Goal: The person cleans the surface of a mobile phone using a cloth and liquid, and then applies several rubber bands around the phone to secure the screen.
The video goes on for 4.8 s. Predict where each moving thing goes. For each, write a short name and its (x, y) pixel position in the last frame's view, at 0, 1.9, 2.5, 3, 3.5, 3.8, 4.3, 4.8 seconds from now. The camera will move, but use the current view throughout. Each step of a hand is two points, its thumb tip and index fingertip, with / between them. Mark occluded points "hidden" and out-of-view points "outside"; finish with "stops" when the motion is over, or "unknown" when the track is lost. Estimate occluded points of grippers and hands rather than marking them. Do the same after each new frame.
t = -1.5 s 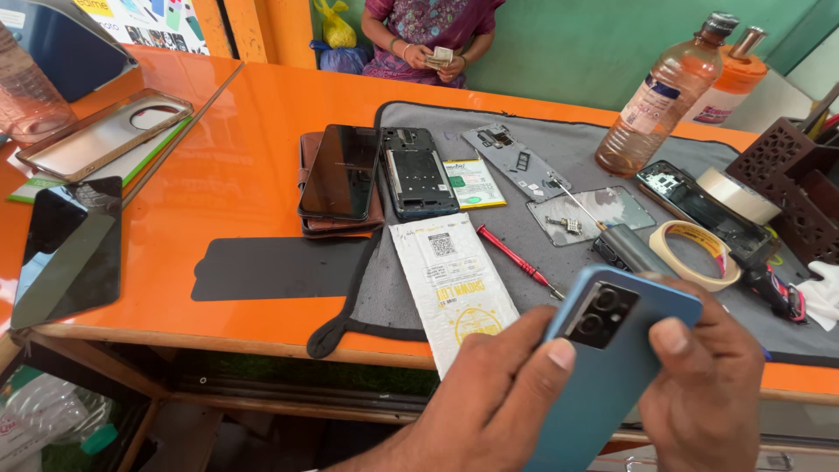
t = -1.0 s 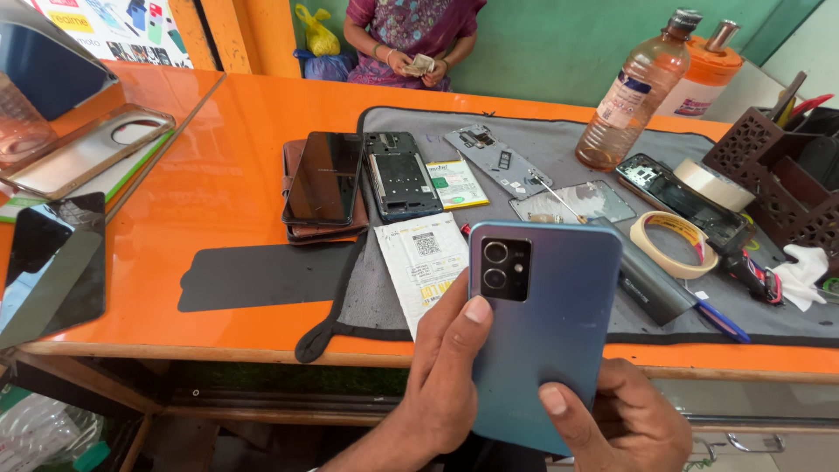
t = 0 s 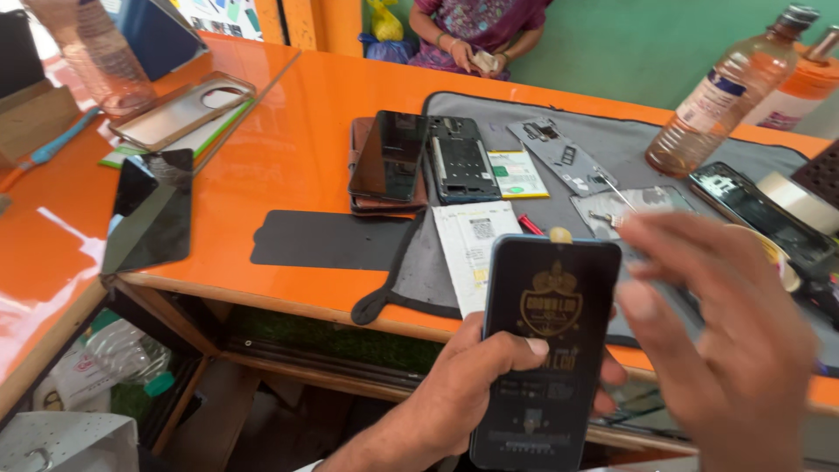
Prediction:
blue smartphone: (545, 351) (426, 239) (410, 242) (472, 271) (494, 288) (496, 323) (539, 366) (547, 385)
clear printed screen film: (547, 349) (666, 303) (656, 255) hidden hidden hidden hidden hidden
left hand: (533, 348)/(591, 324) (328, 182)/(446, 183) (416, 232)/(451, 198) (491, 270)/(496, 250) (503, 274)/(516, 273) (494, 310)/(537, 314) (540, 341)/(568, 344) (549, 365)/(582, 385)
right hand: (650, 291)/(654, 251) (706, 206)/(712, 197) outside outside outside outside outside outside

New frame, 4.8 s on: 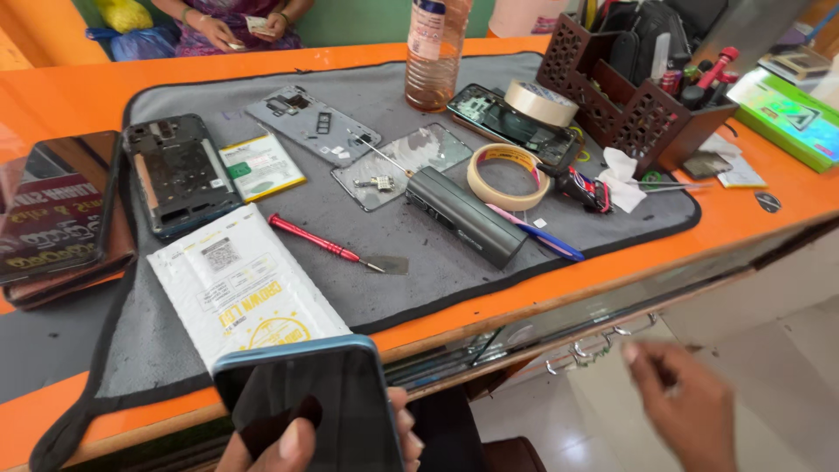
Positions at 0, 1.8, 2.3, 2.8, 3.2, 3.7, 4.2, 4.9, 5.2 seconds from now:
blue smartphone: (315, 426) (191, 107) hidden hidden outside outside (233, 125) outside (193, 46)
small white cloth: (620, 178) (614, 167) (619, 204) (558, 162) (469, 100) (695, 162) (745, 156) (743, 166) (743, 166)
plastic bottle of cleaning liquid: (435, 39) (435, 39) (435, 39) (435, 39) (435, 39) (435, 39) (435, 39) (435, 39) outside
left hand: (290, 417)/(375, 388) outside/(176, 76) unknown
right hand: (630, 349)/(634, 344) (637, 194)/(635, 178) (633, 224)/(623, 194) unknown

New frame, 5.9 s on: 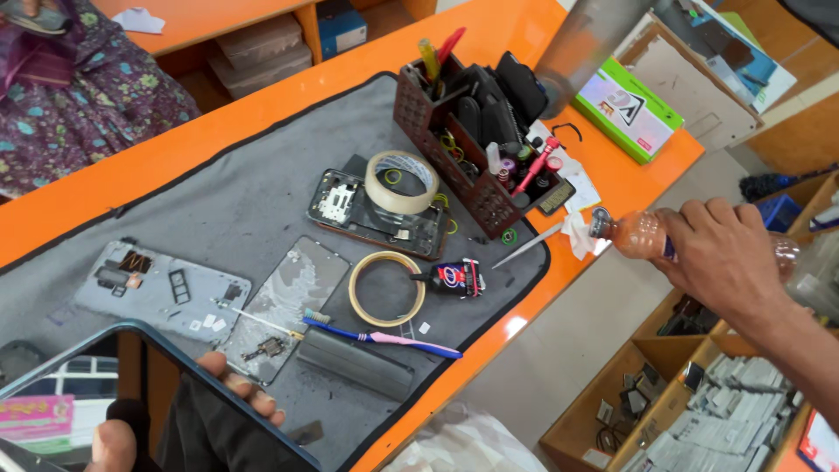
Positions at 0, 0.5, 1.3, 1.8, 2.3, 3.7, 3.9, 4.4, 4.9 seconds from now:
blue smartphone: (151, 413) (158, 430) (154, 438) (155, 436) (162, 431) (149, 443) (153, 438) (180, 433) (205, 431)
plastic bottle of cleaning liquid: (695, 245) (702, 223) (699, 216) (703, 219) (702, 217) (644, 250) (575, 272) (550, 283) (560, 262)
left hand: (109, 406)/(211, 361) (107, 424)/(210, 372) (111, 422)/(202, 370) (108, 420)/(203, 370) (120, 414)/(207, 370) (98, 430)/(193, 377) (100, 427)/(190, 378) (122, 420)/(214, 370) (157, 411)/(231, 360)
right hand: (655, 256)/(664, 218) (670, 245)/(663, 205) (669, 236)/(666, 196) (673, 238)/(672, 199) (673, 236)/(671, 196) (624, 277)/(655, 217) (562, 289)/(603, 232) (528, 303)/(564, 233) (528, 299)/(559, 231)

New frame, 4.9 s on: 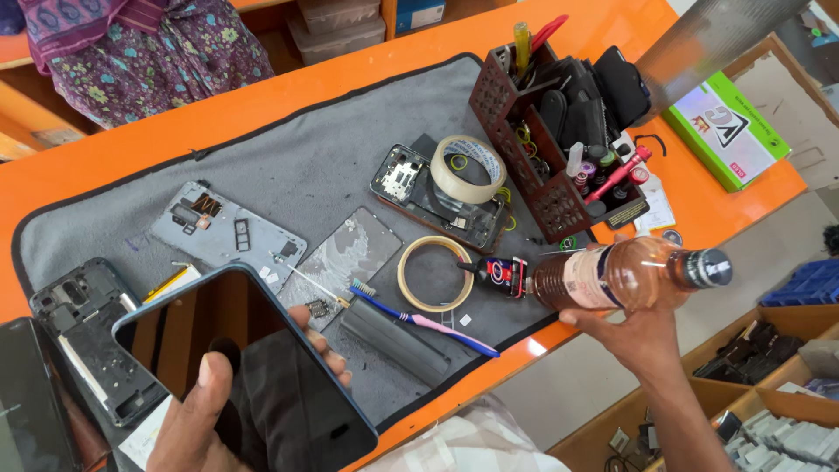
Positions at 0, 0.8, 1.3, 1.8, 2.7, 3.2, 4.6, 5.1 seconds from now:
blue smartphone: (245, 374) (274, 408) (252, 431) (147, 428) (218, 414) (184, 420) (246, 404) (151, 399)
small white cloth: hidden hidden (310, 331) (283, 372) (307, 354) (252, 303) (327, 280) (310, 439)
plastic bottle of cleaning liquid: (619, 277) (585, 311) stops
left hand: (208, 346)/(275, 314) (226, 375)/(299, 334) (269, 420)/(282, 374) (162, 416)/(179, 369) (216, 404)/(227, 351) (193, 412)/(202, 362) (254, 402)/(256, 363) (217, 395)/(219, 353)
right hand: (570, 310)/(614, 245) (552, 235)/(568, 222) (315, 372)/(315, 353) (280, 400)/(283, 379) (289, 369)/(300, 325) (264, 329)/(283, 317) (339, 311)/(356, 313) (316, 396)/(344, 389)

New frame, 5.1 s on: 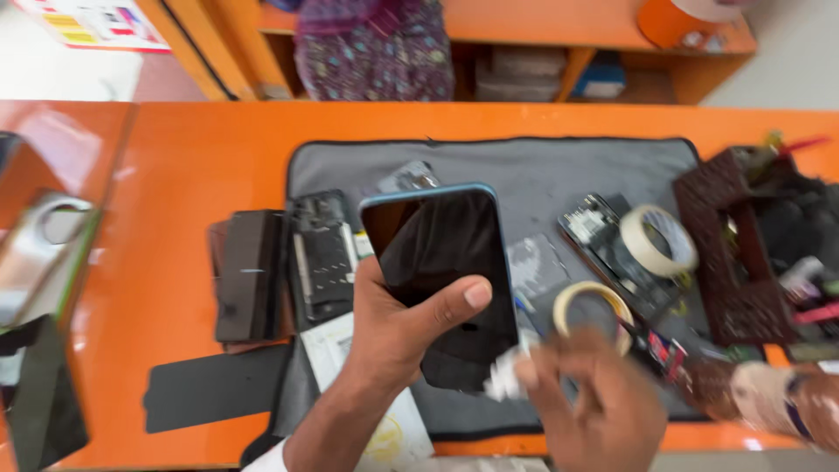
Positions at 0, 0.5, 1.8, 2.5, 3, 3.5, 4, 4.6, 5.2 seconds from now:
blue smartphone: (442, 286) (523, 316) (417, 241) (485, 305) (491, 357) outside outside outside outside
small white cloth: (509, 374) (574, 316) (585, 340) (565, 293) (575, 329) (531, 470) (522, 445) outside outside
left hand: (501, 301)/(491, 275) (537, 311)/(522, 284) (431, 219)/(433, 179) (516, 313)/(511, 280) (505, 414)/(495, 371) outside outside outside outside
right hand: (536, 341)/(556, 346) (579, 314)/(587, 319) (610, 326)/(605, 324) (566, 300)/(577, 283) (593, 347)/(593, 323) outside outside/(541, 463) outside outside

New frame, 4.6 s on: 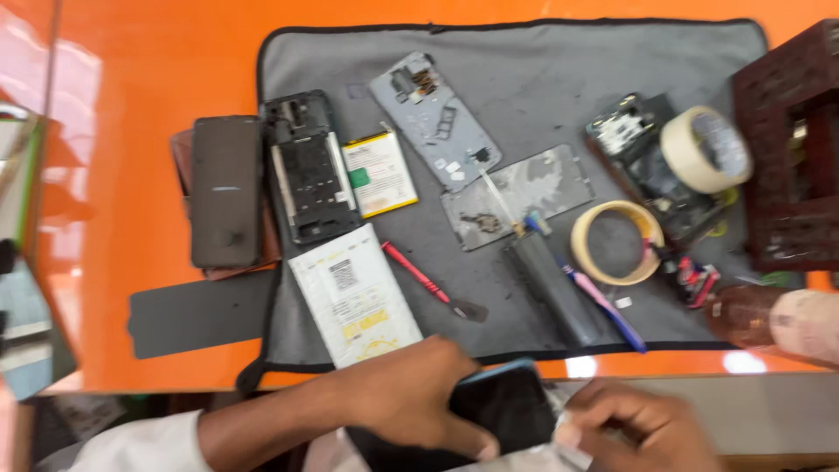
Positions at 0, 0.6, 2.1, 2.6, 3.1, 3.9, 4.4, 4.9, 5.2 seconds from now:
blue smartphone: (456, 420) (465, 421) (512, 379) (505, 307) (529, 204) (455, 199) (434, 159) (433, 151) (422, 155)
small white cloth: (568, 435) (561, 431) (542, 280) (625, 340) (641, 213) (654, 177) (611, 263) (599, 235) (561, 254)
left hand: (485, 451)/(464, 410) (497, 459)/(481, 417) (537, 406)/(508, 384) (532, 321)/(527, 298) (526, 201)/(529, 121) (465, 197)/(464, 171) (493, 176)/(475, 121) (481, 174)/(495, 112) (463, 158)/(512, 126)
right hand: (559, 423)/(572, 422) (571, 420)/(581, 420) (575, 317)/(591, 309) (645, 345)/(649, 333) (660, 220)/(622, 198) (680, 181)/(696, 156) (622, 286)/(644, 275) (598, 252)/(621, 234) (577, 267)/(593, 254)

